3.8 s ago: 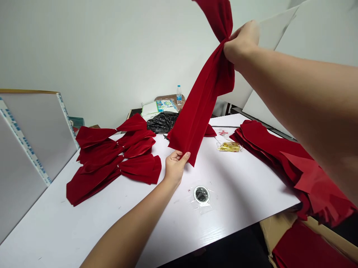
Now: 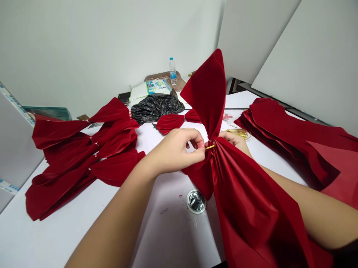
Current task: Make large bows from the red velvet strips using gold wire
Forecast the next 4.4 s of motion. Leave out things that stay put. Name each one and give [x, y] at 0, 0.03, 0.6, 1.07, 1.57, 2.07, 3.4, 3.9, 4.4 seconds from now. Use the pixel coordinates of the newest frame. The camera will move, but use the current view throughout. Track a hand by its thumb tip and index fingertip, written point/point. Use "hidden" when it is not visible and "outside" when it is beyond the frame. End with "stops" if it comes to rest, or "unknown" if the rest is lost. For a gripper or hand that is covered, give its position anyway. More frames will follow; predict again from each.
gold wire tie: [209, 147] [210, 147] [212, 142] [212, 145] [210, 144] [208, 143] [212, 140] [208, 149] [204, 161]
left hand: [200, 151]/[201, 154] [201, 151]/[202, 154] [207, 145]/[207, 146] [205, 147]/[205, 147] [206, 145]/[206, 147] [206, 144]/[206, 147] [209, 140]/[207, 142] [200, 141]/[200, 141] unknown

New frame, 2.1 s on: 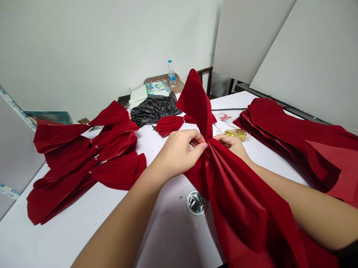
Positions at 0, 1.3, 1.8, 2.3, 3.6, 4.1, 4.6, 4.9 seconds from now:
large red velvet bow: [228, 175] [232, 172] [229, 176] [226, 180] [232, 171] [233, 169] [231, 171] [230, 171]
gold wire tie: [206, 144] [210, 141] [206, 150] [202, 161] [207, 143] [209, 141] stops
left hand: [204, 145]/[204, 148] [208, 140]/[205, 143] [199, 142]/[198, 142] unknown

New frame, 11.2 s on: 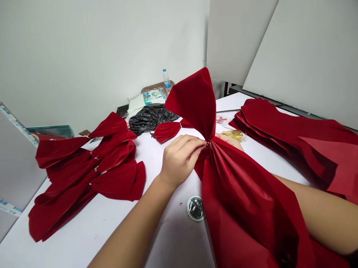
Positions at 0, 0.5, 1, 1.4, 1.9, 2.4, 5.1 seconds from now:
large red velvet bow: [229, 173] [225, 176] [226, 175] [227, 173] [224, 176] [222, 177] [226, 175]
left hand: [201, 147]/[206, 146] [202, 147]/[202, 148] [202, 144]/[199, 143] [202, 148]/[204, 144] [201, 147]/[199, 149] [202, 149]/[198, 152] [201, 147]/[201, 148]
right hand: [208, 143]/[207, 144] [203, 153]/[206, 148] [206, 147]/[209, 145] [206, 147]/[207, 146] [201, 153]/[205, 148] [199, 153]/[204, 149] unknown

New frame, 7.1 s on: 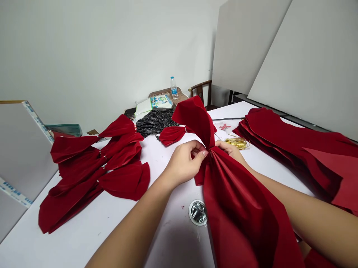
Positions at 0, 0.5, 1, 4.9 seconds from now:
gold wire tie: [209, 151] [210, 158] [208, 163] hidden
left hand: [206, 152]/[206, 154] [208, 155]/[206, 158] [200, 156]/[199, 155] [191, 162]/[199, 164]

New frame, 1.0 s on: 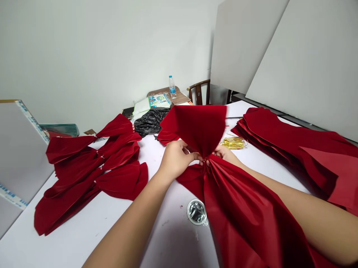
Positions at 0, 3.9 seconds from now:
left hand: [198, 156]/[197, 154] [190, 161]/[198, 163]
right hand: [202, 159]/[206, 156] [267, 134]/[269, 126]

